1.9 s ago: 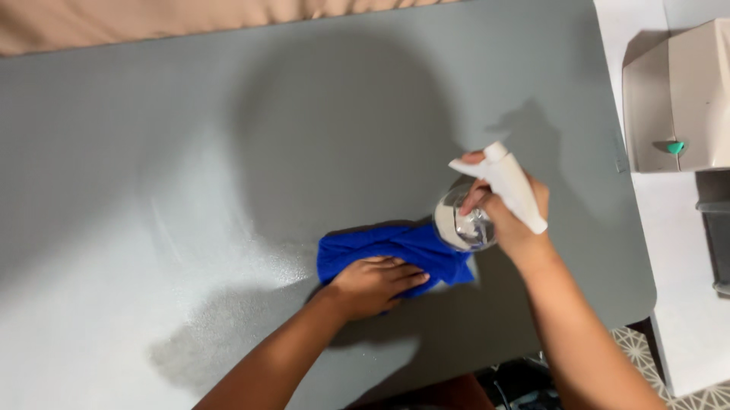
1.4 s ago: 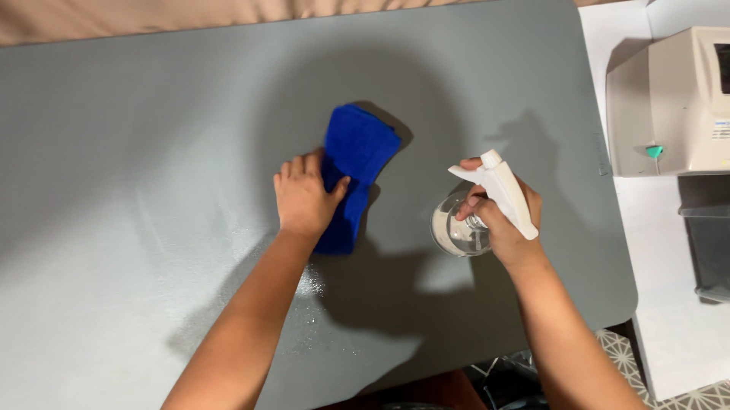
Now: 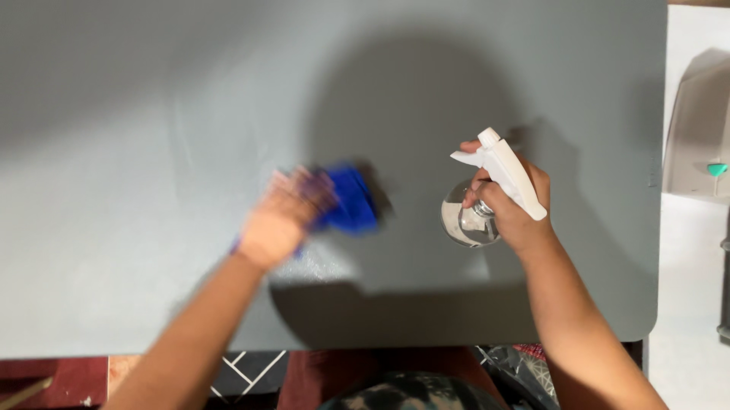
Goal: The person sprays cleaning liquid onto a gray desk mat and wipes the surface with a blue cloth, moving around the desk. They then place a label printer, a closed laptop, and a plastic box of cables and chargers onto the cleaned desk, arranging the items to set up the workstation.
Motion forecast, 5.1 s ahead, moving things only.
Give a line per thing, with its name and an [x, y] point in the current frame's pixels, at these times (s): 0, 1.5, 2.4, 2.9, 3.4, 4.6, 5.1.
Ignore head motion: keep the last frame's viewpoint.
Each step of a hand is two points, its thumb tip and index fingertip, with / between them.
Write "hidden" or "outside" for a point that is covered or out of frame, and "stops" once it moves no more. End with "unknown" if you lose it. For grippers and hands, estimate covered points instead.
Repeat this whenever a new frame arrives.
blue cleaning cloth: [310, 212] [292, 235] [186, 0] [203, 186] [123, 187] [86, 156] [86, 156]
clear spray bottle with white trigger: [485, 196] [392, 208] [363, 137] [318, 76] [297, 92] [249, 149] [280, 148]
left hand: [299, 228]/[332, 196] [298, 252]/[328, 237] [208, 25]/outside [223, 217]/[245, 185] [173, 207]/[164, 166] [225, 208]/[240, 149] [192, 152]/[193, 132]
right hand: [488, 188]/[468, 153] [397, 200]/[386, 159] [361, 124]/[351, 84] [291, 47]/[283, 32] [268, 70]/[260, 59] [244, 126]/[240, 129] [253, 136]/[271, 133]

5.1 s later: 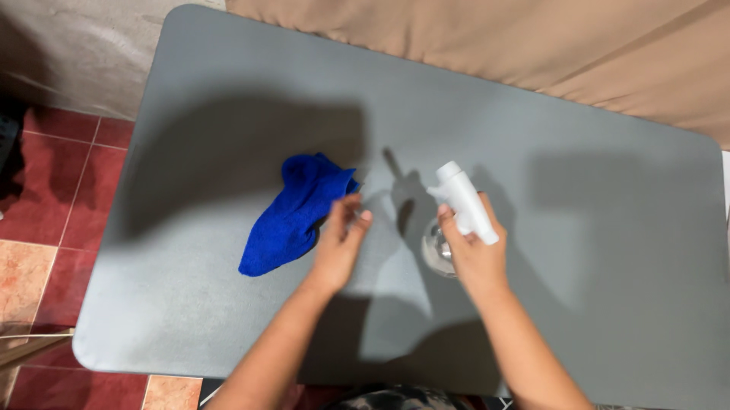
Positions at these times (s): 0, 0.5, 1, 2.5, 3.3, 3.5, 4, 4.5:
blue cleaning cloth: [297, 213] [299, 194] [253, 210] [254, 215] [298, 225] [369, 267] [395, 281] [306, 263]
clear spray bottle with white trigger: [455, 227] [438, 251] [457, 249] [442, 303] [475, 325] [482, 320] [487, 307] [443, 298]
left hand: [371, 218]/[362, 199] [315, 217]/[315, 180] [246, 206]/[260, 186] [265, 212]/[255, 190] [300, 226]/[301, 202] [362, 263]/[367, 234] [413, 316]/[427, 283] [313, 294]/[328, 263]
right hand: [436, 215]/[443, 212] [431, 228]/[433, 200] [437, 222]/[430, 213] [417, 284]/[411, 275] [441, 321]/[436, 313] [454, 309]/[449, 299] [464, 287]/[457, 274] [419, 280]/[413, 267]

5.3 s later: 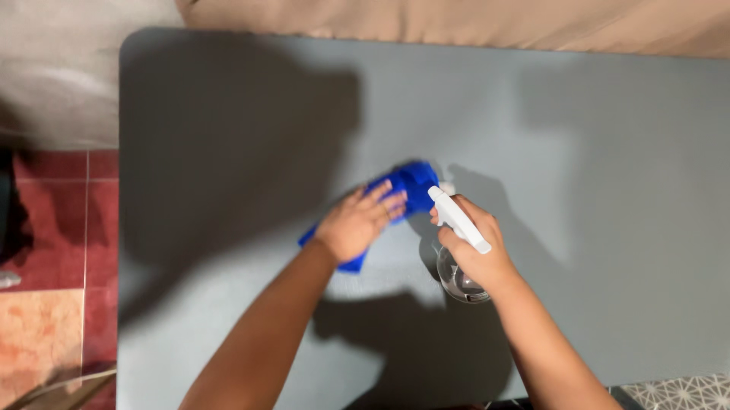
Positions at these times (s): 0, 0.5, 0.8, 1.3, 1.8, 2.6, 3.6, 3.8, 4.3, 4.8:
blue cleaning cloth: [371, 212] [331, 107] [386, 113] [439, 264] [410, 273] [392, 344] [97, 331] [78, 330] [81, 297] [91, 278]
clear spray bottle with white trigger: [462, 251] [464, 247] [479, 223] [532, 243] [544, 264] [502, 309] [359, 327] [313, 328] [302, 282] [348, 307]
left hand: [380, 224]/[401, 206] [344, 110]/[362, 85] [401, 132]/[415, 121] [463, 297]/[473, 300] [395, 271]/[423, 257] [399, 367]/[422, 345] [64, 344]/[71, 318] [42, 341]/[59, 320] [45, 303]/[62, 290] [65, 290]/[56, 266]
right hand: [445, 230]/[436, 210] [452, 228]/[440, 209] [479, 210]/[462, 187] [533, 226]/[513, 202] [540, 250]/[519, 221] [471, 308]/[455, 290] [323, 339]/[308, 324] [273, 338]/[262, 326] [268, 284]/[264, 267] [311, 295]/[309, 282]

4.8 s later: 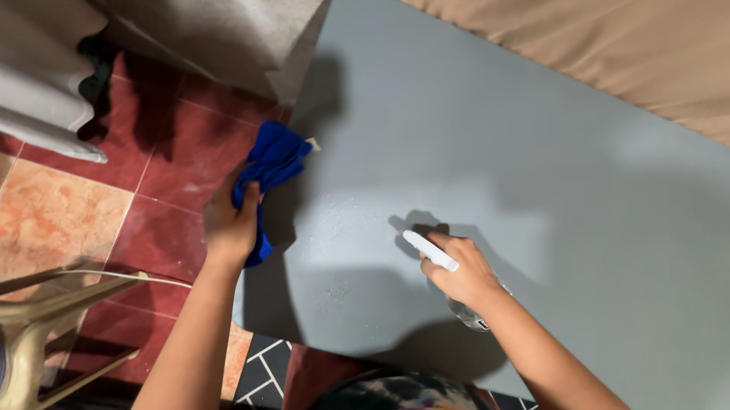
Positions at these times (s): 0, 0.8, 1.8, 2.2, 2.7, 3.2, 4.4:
blue cleaning cloth: [267, 182] [254, 133] [309, 40] [314, 30] [399, 95] [332, 20] [415, 178]
clear spray bottle with white trigger: [459, 282] [425, 192] [486, 143] [519, 143] [508, 139] [507, 150] [509, 171]
left hand: [251, 183]/[245, 163] [239, 127]/[230, 109] [312, 29]/[310, 7] [345, 33]/[345, 8] [409, 117]/[444, 92] [350, 39]/[365, 8] [420, 199]/[444, 178]
right hand: [429, 261]/[425, 251] [400, 176]/[395, 166] [470, 113]/[464, 106] [520, 130]/[516, 96] [512, 132]/[511, 99] [513, 152]/[515, 116] [519, 169]/[516, 136]

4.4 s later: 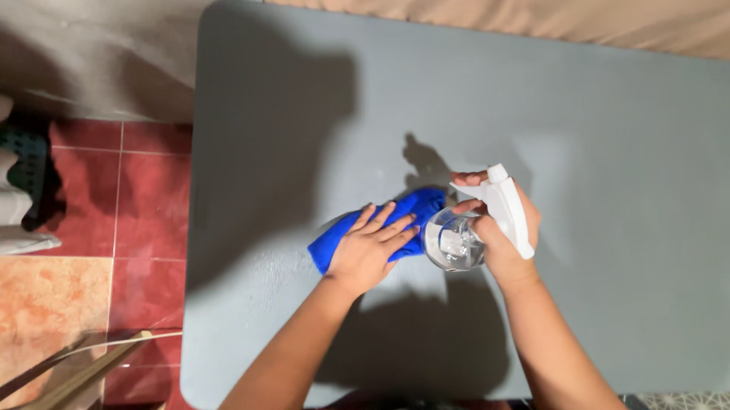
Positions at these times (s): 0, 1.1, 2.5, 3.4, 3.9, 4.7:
blue cleaning cloth: [379, 231] [236, 199] [396, 245] [187, 237] [449, 338] [464, 250]
clear spray bottle with white trigger: [471, 225] [465, 232] [515, 262] [469, 277] [499, 289] [568, 263]
left hand: [390, 252]/[409, 226] [232, 231]/[245, 196] [410, 259]/[429, 232] [210, 248]/[195, 213] [457, 361]/[484, 343] [458, 245]/[456, 233]
right hand: [482, 222]/[470, 182] [473, 232]/[451, 194] [538, 258]/[524, 219] [481, 280]/[459, 241] [519, 293]/[504, 247] [603, 269]/[609, 260]

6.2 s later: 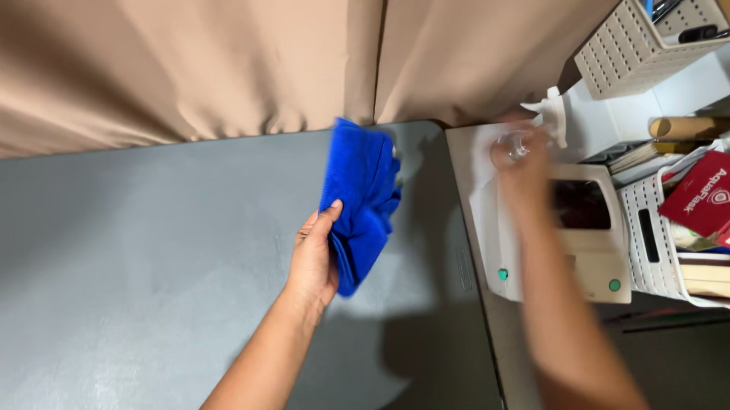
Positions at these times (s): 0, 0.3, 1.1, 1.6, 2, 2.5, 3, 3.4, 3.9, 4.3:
blue cleaning cloth: [358, 203] [328, 233] [358, 251] [320, 317] [297, 387] [447, 361] [486, 315] [373, 296] [360, 231] [433, 139]
left hand: [336, 203]/[351, 197] [289, 255]/[302, 238] [313, 226]/[312, 223] [242, 362]/[221, 325] [209, 379]/[203, 348] [259, 379]/[260, 341] [262, 355]/[263, 318] [270, 277]/[263, 241] [281, 231]/[268, 200] [283, 227]/[269, 192]
right hand: [497, 149]/[505, 129] [390, 244]/[392, 212] [432, 257]/[443, 249] [351, 374]/[343, 327] outside/[265, 386] [411, 365]/[420, 329] [462, 313]/[481, 283] [369, 325]/[348, 293] [353, 252]/[336, 223] [401, 143]/[415, 118]

